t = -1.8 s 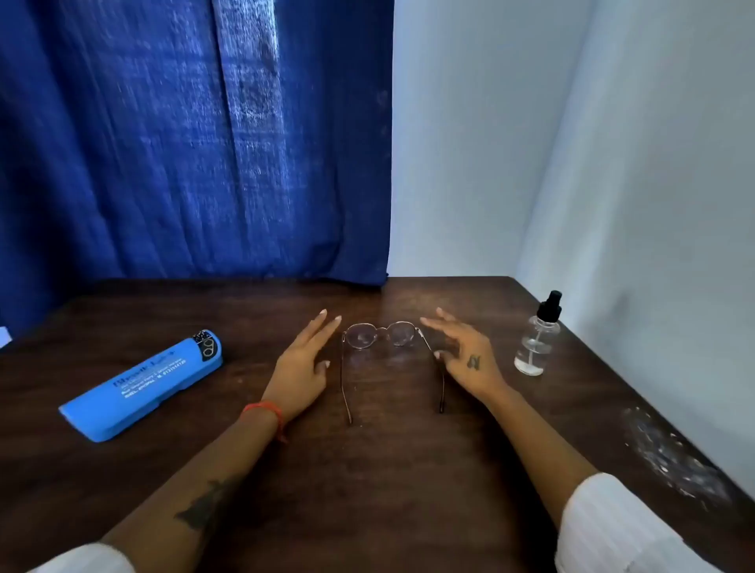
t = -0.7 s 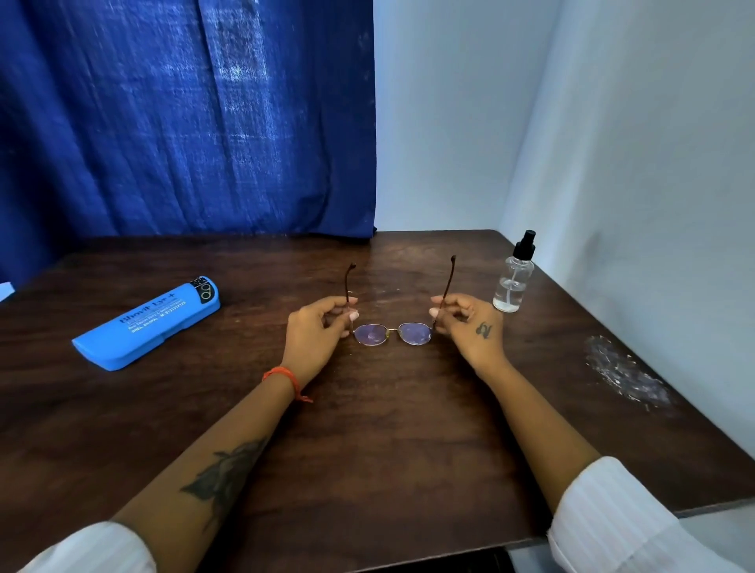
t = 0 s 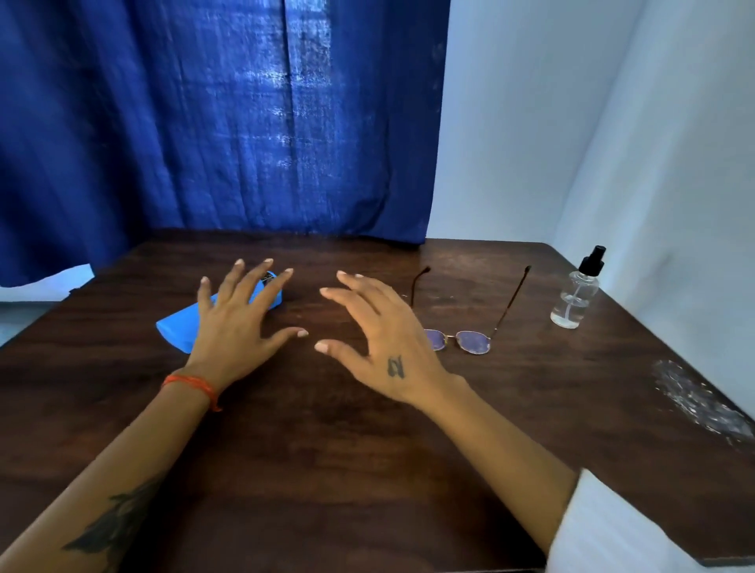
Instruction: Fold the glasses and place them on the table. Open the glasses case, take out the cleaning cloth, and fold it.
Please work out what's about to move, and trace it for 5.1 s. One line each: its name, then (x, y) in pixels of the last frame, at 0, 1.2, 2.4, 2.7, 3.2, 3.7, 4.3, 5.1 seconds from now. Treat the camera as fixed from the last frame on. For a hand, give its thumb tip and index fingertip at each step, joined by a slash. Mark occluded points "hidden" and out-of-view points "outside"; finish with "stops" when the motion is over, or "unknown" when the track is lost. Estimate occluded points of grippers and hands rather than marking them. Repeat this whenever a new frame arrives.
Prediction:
blue glasses case: (212, 314) (310, 329) (306, 327) (303, 325) (309, 322) (311, 326) stops
yellow cleaning cloth: hidden hidden (286, 340) (287, 340) (362, 321) (404, 370) (404, 389) (383, 435)
left hand: (307, 330)/(288, 271) (304, 357)/(290, 299) (305, 366)/(278, 278) (305, 365)/(279, 279) (304, 360)/(280, 281) (315, 348)/(291, 285) (395, 375)/(386, 364) (407, 367)/(427, 346)
right hand: (319, 339)/(327, 289) (329, 342)/(323, 316) (317, 325)/(306, 317) (319, 323)/(311, 326) (377, 295)/(376, 295) (396, 341)/(395, 333) (417, 391)/(402, 360) (455, 376)/(438, 378)

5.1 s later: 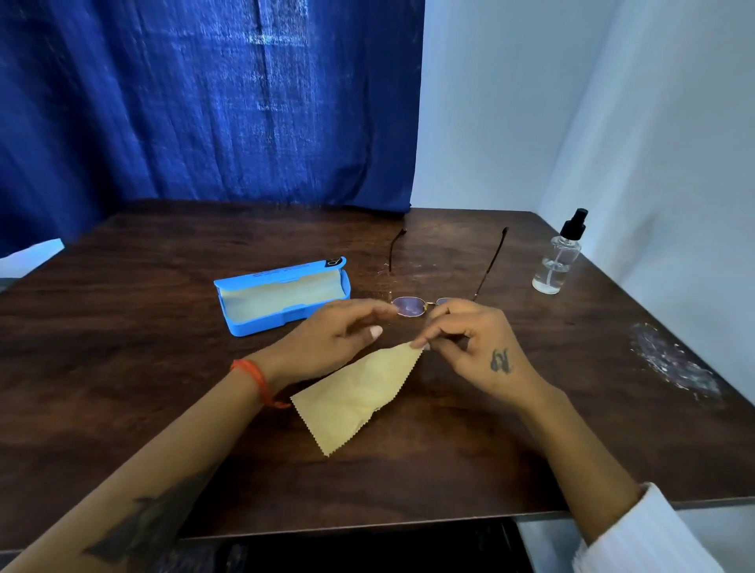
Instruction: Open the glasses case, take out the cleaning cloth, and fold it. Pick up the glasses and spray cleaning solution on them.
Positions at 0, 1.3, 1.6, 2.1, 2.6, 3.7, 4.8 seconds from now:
yellow cleaning cloth: (354, 396) (384, 387) (381, 380) (380, 384) (387, 371) (393, 374) (396, 371)
left hand: (381, 331)/(402, 310) (370, 347)/(373, 312) (362, 342)/(373, 331) (366, 345)/(372, 331) (363, 356)/(375, 352) (384, 362)/(392, 351) (400, 302)/(402, 287)
right hand: (430, 339)/(412, 341) (401, 338)/(398, 319) (396, 344)/(395, 340) (389, 339)/(388, 332) (401, 356)/(392, 351) (409, 386)/(395, 368) (539, 247)/(587, 212)

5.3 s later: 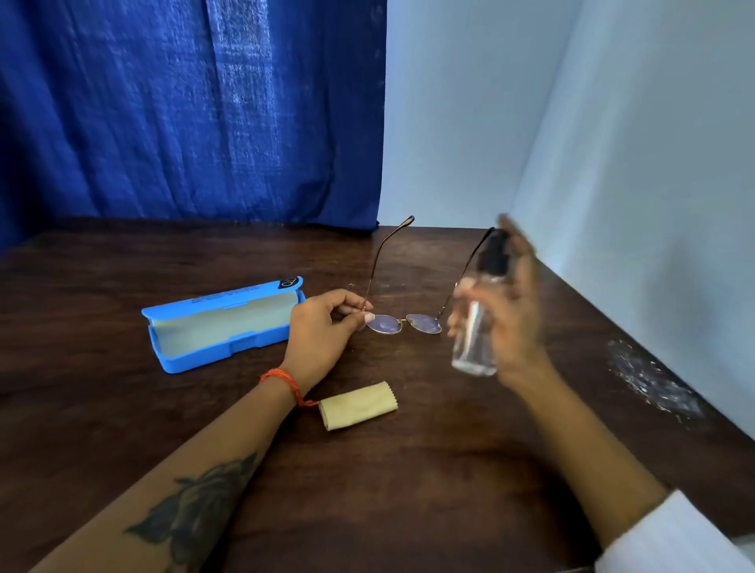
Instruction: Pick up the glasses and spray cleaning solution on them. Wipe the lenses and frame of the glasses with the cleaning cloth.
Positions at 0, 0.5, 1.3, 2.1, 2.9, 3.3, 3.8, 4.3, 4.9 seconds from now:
metal-framed eyeglasses: (403, 321) (401, 298) (403, 295) (404, 286) (406, 286) (404, 284) (403, 288) (400, 289) (397, 296)
yellow cleaning cloth: (359, 406) (359, 406) (359, 406) (359, 406) (359, 406) (359, 406) (359, 406) (356, 408) (399, 281)
clear spray bottle with black cap: (483, 307) (435, 329) (428, 329) (469, 320) (471, 318) (509, 298) (511, 291) (513, 297) (513, 297)
left hand: (371, 313)/(373, 306) (369, 296)/(369, 288) (374, 293)/(373, 280) (368, 287)/(366, 277) (369, 287)/(366, 276) (366, 285)/(365, 274) (367, 290)/(365, 280) (364, 291)/(362, 285) (365, 296)/(364, 289)
right hand: (458, 280)/(500, 211) (409, 312)/(425, 256) (406, 315)/(404, 266) (446, 308)/(453, 249) (455, 305)/(459, 257) (508, 274)/(532, 237) (492, 276)/(541, 245) (343, 417)/(330, 388) (400, 284)/(398, 269)

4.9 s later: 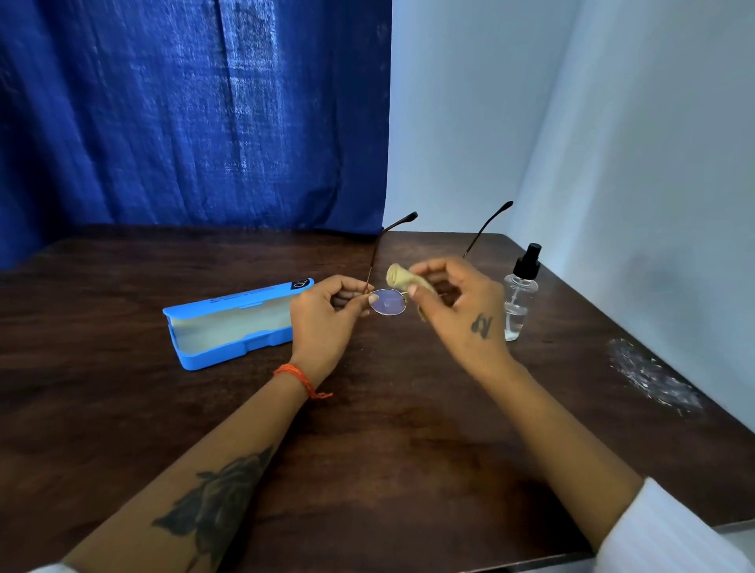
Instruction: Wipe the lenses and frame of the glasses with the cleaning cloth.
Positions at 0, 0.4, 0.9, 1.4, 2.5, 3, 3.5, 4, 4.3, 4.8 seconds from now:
metal-framed eyeglasses: (405, 297) (399, 300) (404, 306) (405, 305) (402, 300) (405, 301) (403, 304) (390, 292) (395, 296) (388, 298)
yellow cleaning cloth: (407, 281) (388, 303) (385, 309) (381, 305) (385, 302) (388, 312) (386, 318) (449, 283) (446, 288) (434, 287)
left hand: (374, 296)/(373, 289) (372, 296)/(374, 288) (376, 297)/(379, 287) (374, 293)/(376, 278) (377, 292)/(380, 280) (376, 288)/(376, 278) (371, 289)/(371, 275) (349, 271)/(347, 260) (351, 270)/(351, 258) (389, 299)/(390, 280)
right hand: (408, 284)/(406, 269) (384, 310)/(380, 293) (383, 324)/(381, 305) (384, 321)/(380, 299) (393, 321)/(392, 298) (383, 317)/(388, 309) (388, 322)/(393, 317) (437, 274)/(444, 275) (437, 279)/(440, 274) (427, 277)/(427, 268)

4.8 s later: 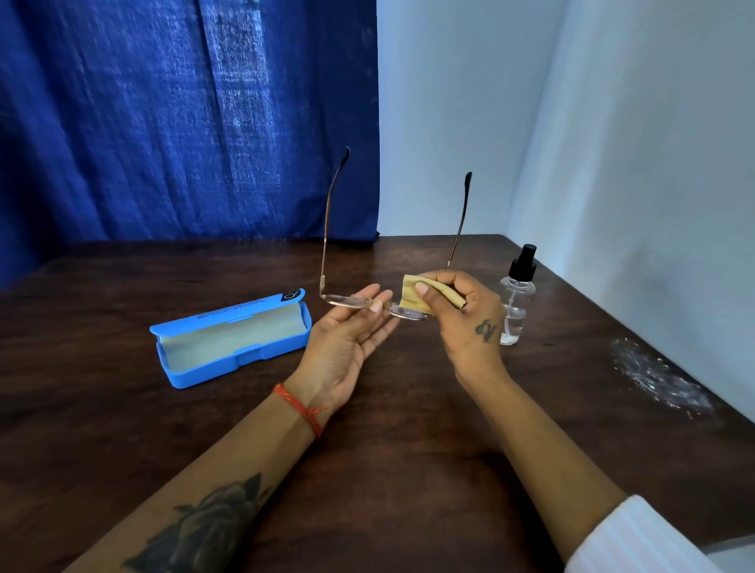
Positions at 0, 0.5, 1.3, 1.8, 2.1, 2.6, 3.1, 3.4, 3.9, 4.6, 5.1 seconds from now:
metal-framed eyeglasses: (380, 306) (361, 296) stops
yellow cleaning cloth: (427, 293) (449, 286) (396, 299) (394, 300) (381, 302) (377, 300) (385, 294) (385, 313) stops
left hand: (380, 308)/(382, 287) (361, 296)/(363, 288) (358, 292)/(364, 283) (359, 294)/(364, 285) (362, 295)/(363, 285) (359, 294)/(361, 284) (363, 296)/(367, 285) (358, 296)/(361, 286) (355, 297)/(356, 285) (355, 296)/(360, 285) (360, 296)/(363, 284)
right hand: (419, 284)/(418, 274) (451, 263)/(453, 268) (413, 318)/(395, 297) (405, 322)/(395, 303) (393, 326)/(376, 302) (393, 326)/(376, 298) (405, 333)/(385, 295) (403, 334)/(381, 321) (394, 330)/(373, 309) (404, 334)/(383, 316) (400, 334)/(377, 310)

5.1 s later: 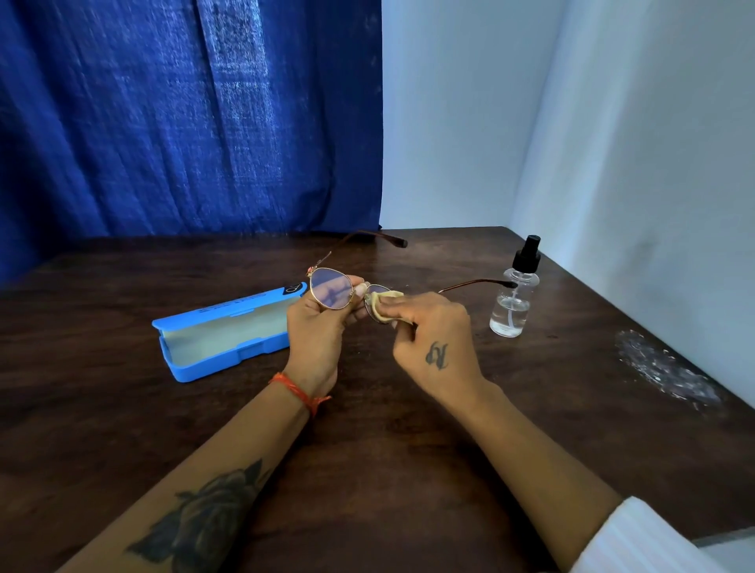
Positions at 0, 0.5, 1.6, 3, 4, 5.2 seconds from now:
metal-framed eyeglasses: (359, 291) (357, 289) (375, 277) (373, 284) stops
yellow cleaning cloth: (385, 305) (387, 315) (433, 281) (406, 298) (376, 311) (394, 297)
left hand: (362, 289)/(364, 277) (363, 287)/(363, 278) (377, 276)/(378, 274) (371, 283)/(379, 288) stops
right hand: (402, 326)/(379, 302) (393, 329)/(380, 316) (436, 273)/(430, 260) (418, 312)/(404, 307) (394, 332)/(374, 322) (403, 315)/(393, 299)

